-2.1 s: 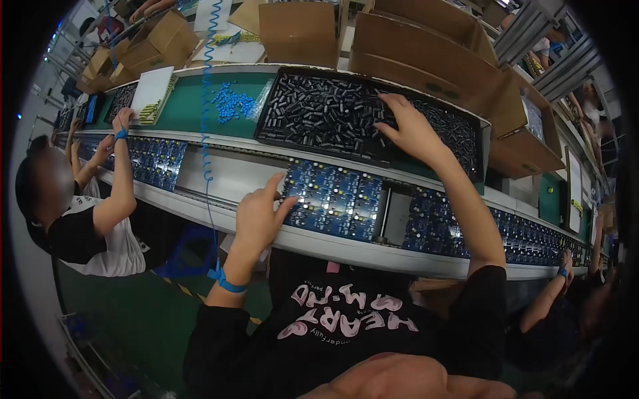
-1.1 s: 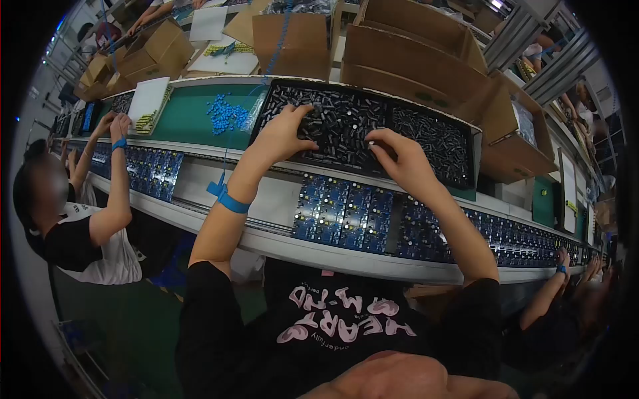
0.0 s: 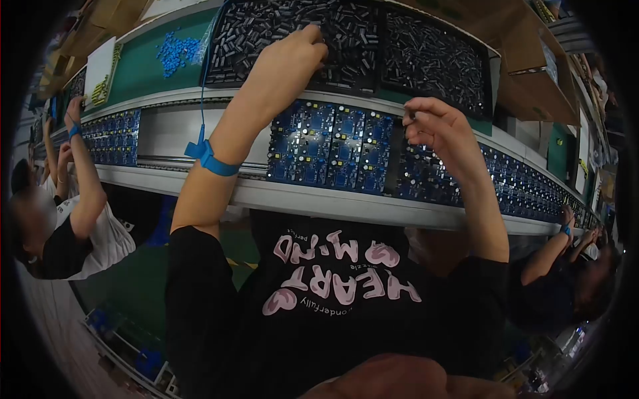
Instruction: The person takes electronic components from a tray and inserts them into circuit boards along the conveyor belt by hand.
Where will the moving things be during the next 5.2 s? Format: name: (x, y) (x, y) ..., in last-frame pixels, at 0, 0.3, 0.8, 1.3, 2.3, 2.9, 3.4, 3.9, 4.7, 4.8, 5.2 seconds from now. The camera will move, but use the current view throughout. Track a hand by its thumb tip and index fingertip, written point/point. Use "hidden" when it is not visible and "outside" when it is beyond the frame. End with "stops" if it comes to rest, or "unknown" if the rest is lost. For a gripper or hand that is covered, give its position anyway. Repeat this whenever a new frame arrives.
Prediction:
black cylindrical capacitor: (410, 114) (415, 124) (367, 115) (357, 118) (399, 119) (389, 120) (382, 121) (379, 118) hidden hidden hidden
black cylindrical capacitor: (316, 38) (321, 45) (315, 46) (318, 50) (345, 95) (335, 84) (335, 85) (333, 84) (347, 114) (352, 118) (356, 115)
black cylindrical capacitor: hidden hidden hidden hidden hidden hidden hidden hidden (382, 73) (402, 89) (437, 121)
left hand: (318, 61)/(319, 54) (317, 50)/(318, 41) (315, 50)/(322, 37) (312, 55)/(325, 44) (336, 95)/(352, 86) (323, 91)/(338, 79) (325, 91)/(338, 80) (323, 89)/(336, 77) (341, 117)/(349, 107) (346, 122)/(352, 113) (349, 117)/(352, 111)
right hand: (422, 109)/(404, 104) (415, 122)/(401, 108) (374, 122)/(366, 109) (357, 129)/(360, 116) (407, 126)/(402, 112) unknown

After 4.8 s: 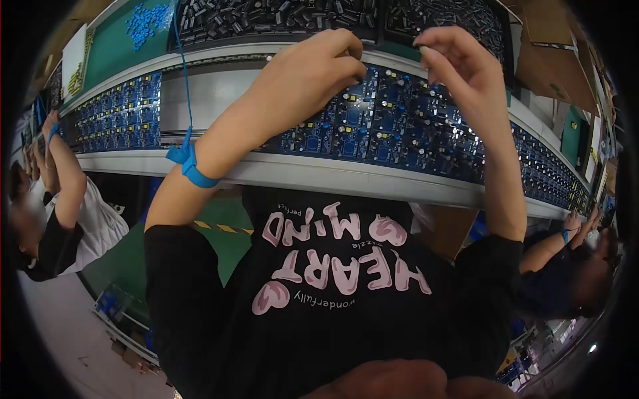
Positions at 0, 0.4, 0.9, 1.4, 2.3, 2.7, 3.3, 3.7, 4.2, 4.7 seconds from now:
black cylindrical capacitor: (419, 46) (457, 86) (442, 96) (400, 112) (388, 108) (391, 107) (389, 107) (391, 109) (391, 110) hidden
left hand: (353, 82)/(361, 72) (356, 77)/(359, 69) (361, 77)/(365, 68) (349, 30)/(355, 17) (345, 15)/(353, 5) (315, 21)/(323, 10) (282, 48)/(292, 35) (278, 54)/(289, 41) (269, 58)/(282, 46) (292, 51)/(305, 40)
right hand: (424, 52)/(414, 36) (463, 84)/(449, 76) (452, 99)/(437, 87) (412, 116)/(409, 103) (410, 125)/(395, 110) (405, 116)/(398, 105) (407, 114)/(397, 106) (416, 120)/(396, 105) (415, 123)/(394, 104) (405, 124)/(404, 120)

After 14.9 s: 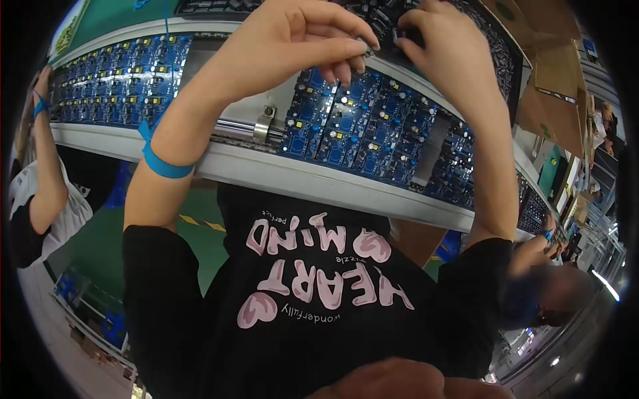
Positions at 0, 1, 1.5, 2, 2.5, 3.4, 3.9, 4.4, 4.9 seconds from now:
black cylindrical capacitor: hidden (404, 89) (403, 133) (406, 129) (398, 130) (398, 130) hidden hidden hidden
black cylindrical capacitor: (398, 35) (476, 123) (466, 155) (465, 153) (444, 156) (414, 171) (410, 169) (408, 167) (421, 173)
black cylindrical capacitor: hidden hidden hidden hidden hidden (373, 49) (369, 129) (361, 135) (346, 126)
right hand: (418, 28)/(414, 15) (483, 124)/(467, 109) (468, 158)/(464, 144) (465, 157)/(460, 142) (445, 162)/(443, 146) (419, 175)/(422, 166) (412, 174)/(414, 164) (411, 173)/(413, 161) (395, 22)/(394, 10)

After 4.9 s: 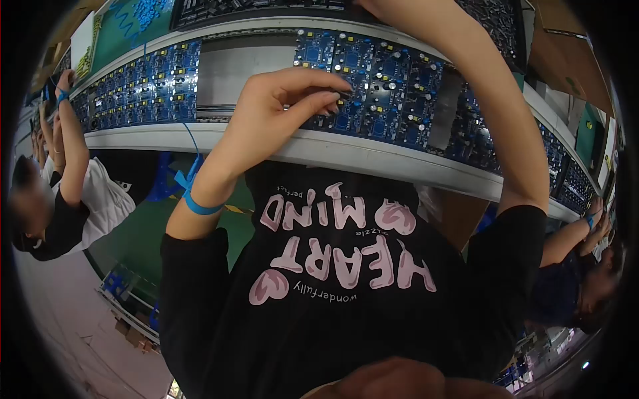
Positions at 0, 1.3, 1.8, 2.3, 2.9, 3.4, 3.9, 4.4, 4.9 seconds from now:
black cylindrical capacitor: (345, 94) (354, 103) (351, 109) (351, 109) hidden hidden hidden hidden hidden
black cylindrical capacitor: hidden (429, 100) (415, 117) (394, 119) (391, 120) (400, 122) stops
black cylindrical capacitor: hidden hidden hidden hidden (314, 66) (300, 82) (319, 93) (328, 97) (320, 105)
black cylindrical capacitor: hidden hidden hidden hidden hidden hidden outside (421, 55) (417, 74)
left hand: (331, 97)/(346, 85) (333, 117)/(349, 106) (352, 6)/outside (318, 25)/(333, 12) (303, 70)/(329, 64) (294, 93)/(306, 77) (306, 115)/(318, 101) (310, 114)/(324, 102) (310, 30)/(320, 20)
right hand: outside (438, 107)/(428, 92) (420, 127)/(421, 112) (403, 126)/(401, 114) (401, 128)/(396, 114) (381, 21)/(370, 2) (398, 22)/(384, 7) (434, 54)/(411, 48) (428, 77)/(417, 64)

